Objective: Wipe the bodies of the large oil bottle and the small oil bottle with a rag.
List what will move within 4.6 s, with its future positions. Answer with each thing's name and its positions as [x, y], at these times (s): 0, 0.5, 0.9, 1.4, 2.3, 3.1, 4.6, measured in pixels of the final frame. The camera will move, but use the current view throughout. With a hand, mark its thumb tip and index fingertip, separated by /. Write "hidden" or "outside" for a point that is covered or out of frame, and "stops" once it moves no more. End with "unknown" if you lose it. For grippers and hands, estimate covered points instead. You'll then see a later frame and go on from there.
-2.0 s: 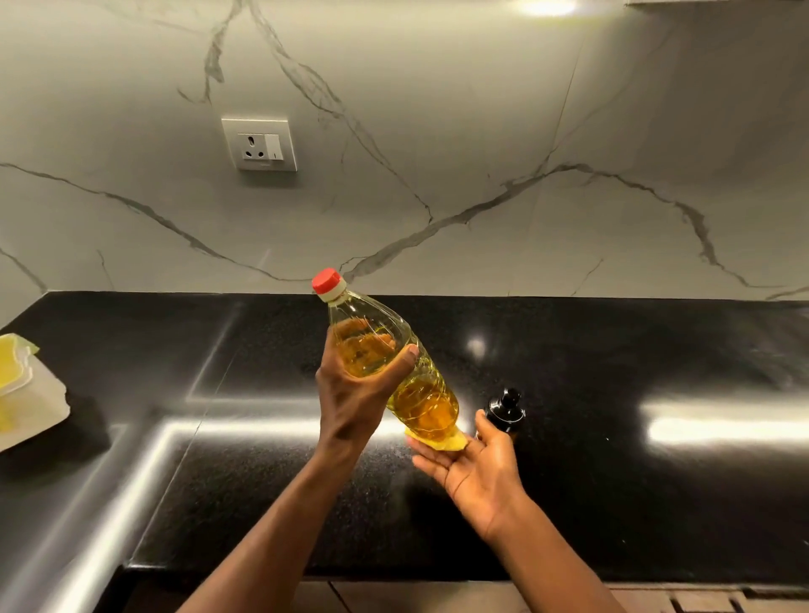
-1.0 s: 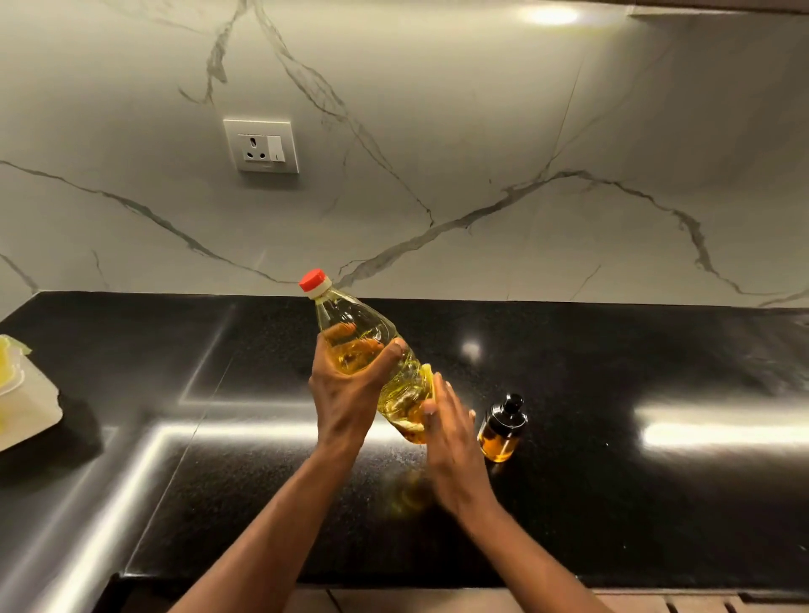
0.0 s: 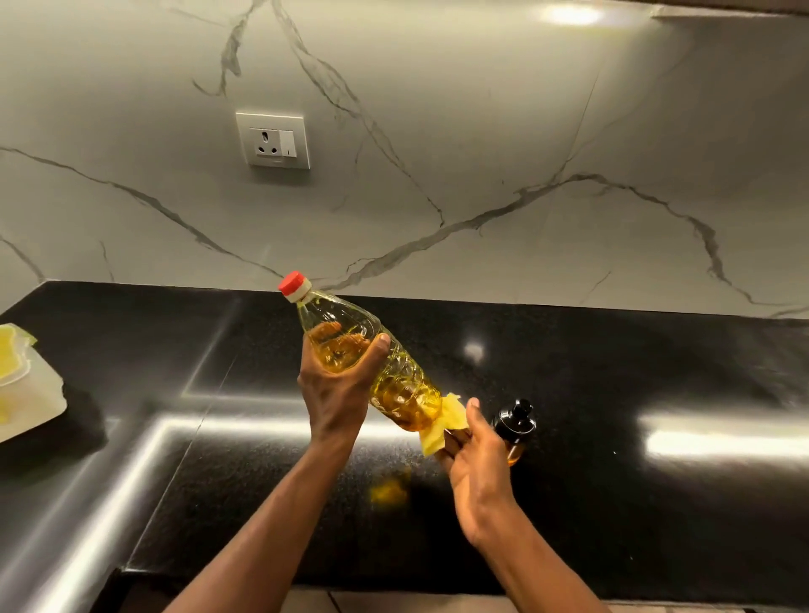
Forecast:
large oil bottle with red cap: [364, 356] [388, 359] [374, 355] [404, 377] [388, 353] [374, 341] [388, 369]
yellow rag: [442, 422] [436, 401] [437, 398] [412, 437] [438, 385] [419, 386] [418, 442]
left hand: [383, 339]/[340, 321] [409, 344]/[368, 321] [404, 341]/[360, 324] [424, 360]/[390, 332] [420, 348]/[373, 319] [408, 339]/[358, 313] [420, 365]/[367, 323]
right hand: [469, 402]/[436, 402] [456, 357]/[414, 391] [421, 435]/[434, 385] [458, 351]/[408, 406] [419, 412]/[436, 372] [393, 430]/[418, 376] [447, 409]/[404, 431]

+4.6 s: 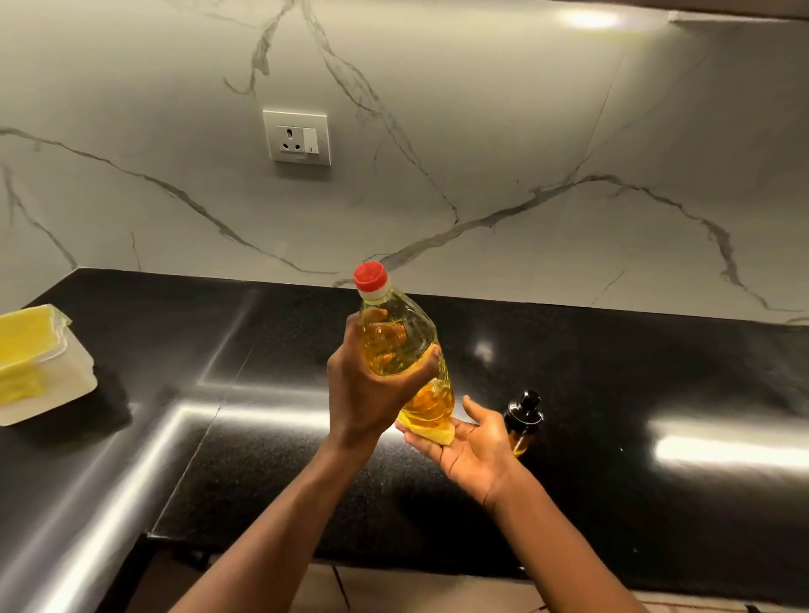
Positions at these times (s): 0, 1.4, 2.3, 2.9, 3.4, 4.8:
large oil bottle with red cap: [403, 354] [393, 309] [391, 324] stops
yellow rag: [429, 427] [427, 422] [443, 416] [578, 380] [535, 408] [547, 404]
left hand: [434, 349]/[385, 309] [422, 315]/[381, 280] [413, 317]/[367, 279] [526, 415]/[513, 376] [535, 418]/[540, 397] [542, 422]/[530, 400]
right hand: [458, 397]/[416, 417] [436, 414]/[438, 411] [452, 409]/[451, 397] [581, 387]/[578, 365] [539, 443]/[534, 404] [564, 390]/[517, 399]

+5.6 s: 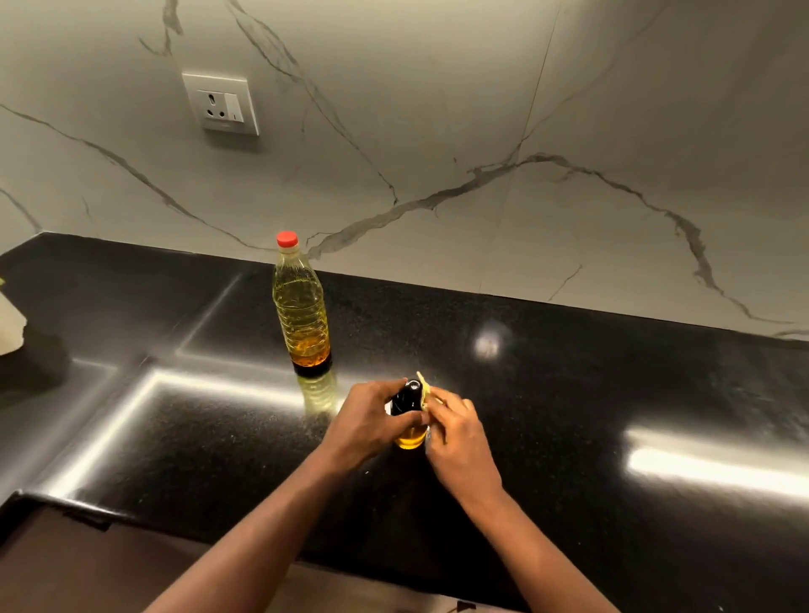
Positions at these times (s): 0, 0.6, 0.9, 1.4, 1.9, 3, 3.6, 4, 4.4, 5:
yellow rag: [425, 392] [431, 390] [429, 387] [430, 403] [433, 398] [433, 407] [434, 410] [422, 380] [423, 384] [417, 391]
left hand: [424, 415]/[423, 391] [419, 418]/[420, 402] [420, 417]/[420, 399] [424, 419]/[423, 397] [409, 423]/[423, 394] [421, 416]/[420, 393] [420, 416]/[420, 397] [421, 415]/[421, 394] [422, 416]/[422, 400] [420, 416]/[418, 407]
right hand: [434, 421]/[419, 393] [434, 418]/[420, 387] [429, 410]/[419, 387] [423, 425]/[407, 422] [432, 421]/[426, 428] [457, 443]/[423, 394] [457, 447]/[426, 395] [439, 410]/[418, 384] [433, 411]/[414, 374] [436, 438]/[411, 388]

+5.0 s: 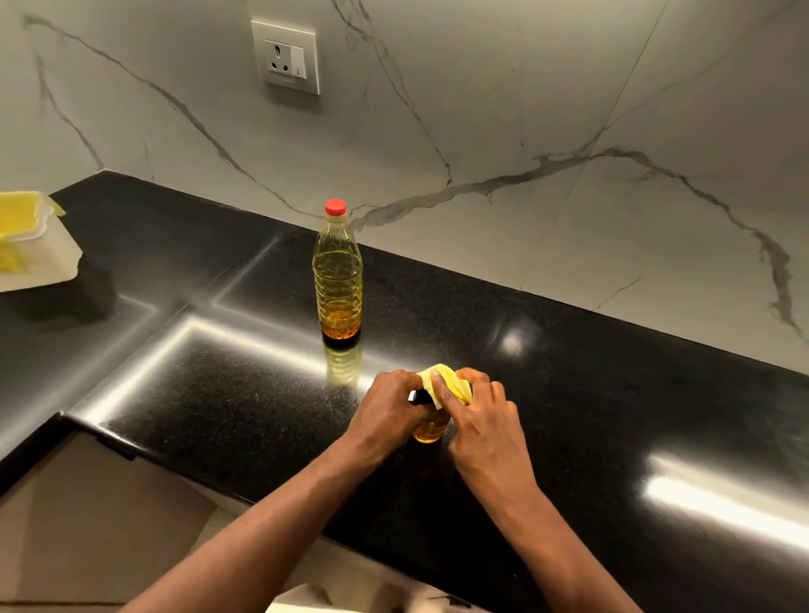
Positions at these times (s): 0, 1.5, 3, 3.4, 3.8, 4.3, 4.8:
yellow rag: [445, 383] [444, 362] [460, 384] [459, 386] [456, 403] stops
left hand: [446, 410]/[444, 400] [448, 397]/[448, 376] [444, 399]/[445, 385] [447, 400]/[446, 378] [425, 396]/[433, 364] [447, 411]/[444, 394] [449, 413]/[449, 388]
right hand: [457, 434]/[440, 379] [459, 412]/[446, 365] [425, 430]/[452, 374] [453, 423]/[437, 400] [459, 405]/[455, 378] [460, 427]/[449, 389] [458, 367]/[430, 401]

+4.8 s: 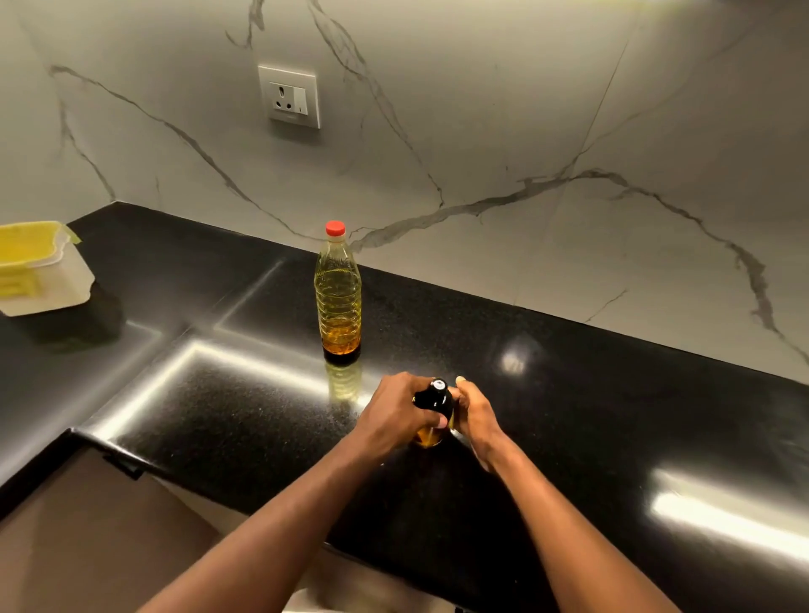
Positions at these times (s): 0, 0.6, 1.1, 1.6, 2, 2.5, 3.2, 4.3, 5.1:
small oil bottle with black top: [434, 412] [424, 413] [426, 414] [428, 414] [426, 413] [424, 416] [429, 383] [380, 359] [350, 374]
yellow rag: [454, 407] [442, 426] [447, 408] [449, 420] [446, 410] [464, 440] [455, 376] [419, 366] [397, 369]
left hand: [445, 420]/[445, 396] [424, 419]/[435, 372] [444, 420]/[436, 401] [443, 420]/[438, 392] [442, 420]/[439, 397] [452, 429]/[430, 398] [463, 393]/[439, 361] [411, 370]/[397, 333] [377, 394]/[373, 348]
right hand: [453, 376]/[427, 410] [445, 427]/[445, 409] [448, 400]/[437, 384] [451, 404]/[420, 408] [453, 392]/[418, 400] [471, 441]/[461, 432] [467, 373]/[424, 372] [433, 353]/[390, 352] [434, 346]/[374, 357]

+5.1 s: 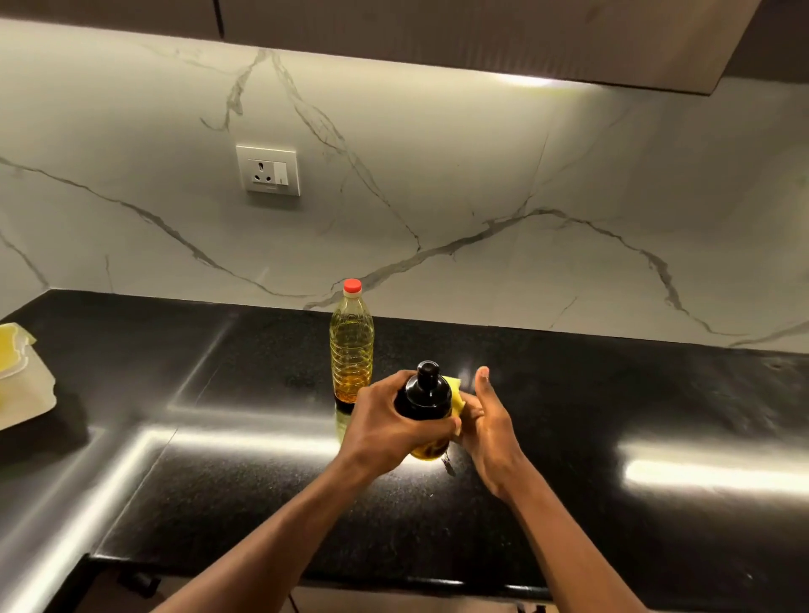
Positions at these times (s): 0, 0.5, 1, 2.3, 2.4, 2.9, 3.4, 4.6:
small oil bottle with black top: [426, 411] [431, 408] [442, 401] [459, 374] [454, 371] [460, 355] [467, 368] [448, 365]
yellow rag: [455, 398] [460, 413] [465, 427] [482, 388] [454, 419] [461, 411] hidden [505, 424]
left hand: [458, 423]/[438, 384] [462, 420]/[443, 385] [474, 411]/[453, 380] [492, 381]/[467, 350] [486, 375]/[460, 348] [495, 359]/[467, 335] [497, 373]/[472, 344] [473, 368]/[452, 350]
right hand: [485, 371]/[428, 393] [470, 401]/[415, 410] [502, 399]/[441, 408] [502, 369]/[445, 382] [502, 380]/[442, 401] [517, 370]/[457, 384] [505, 352]/[454, 367] [502, 415]/[502, 415]

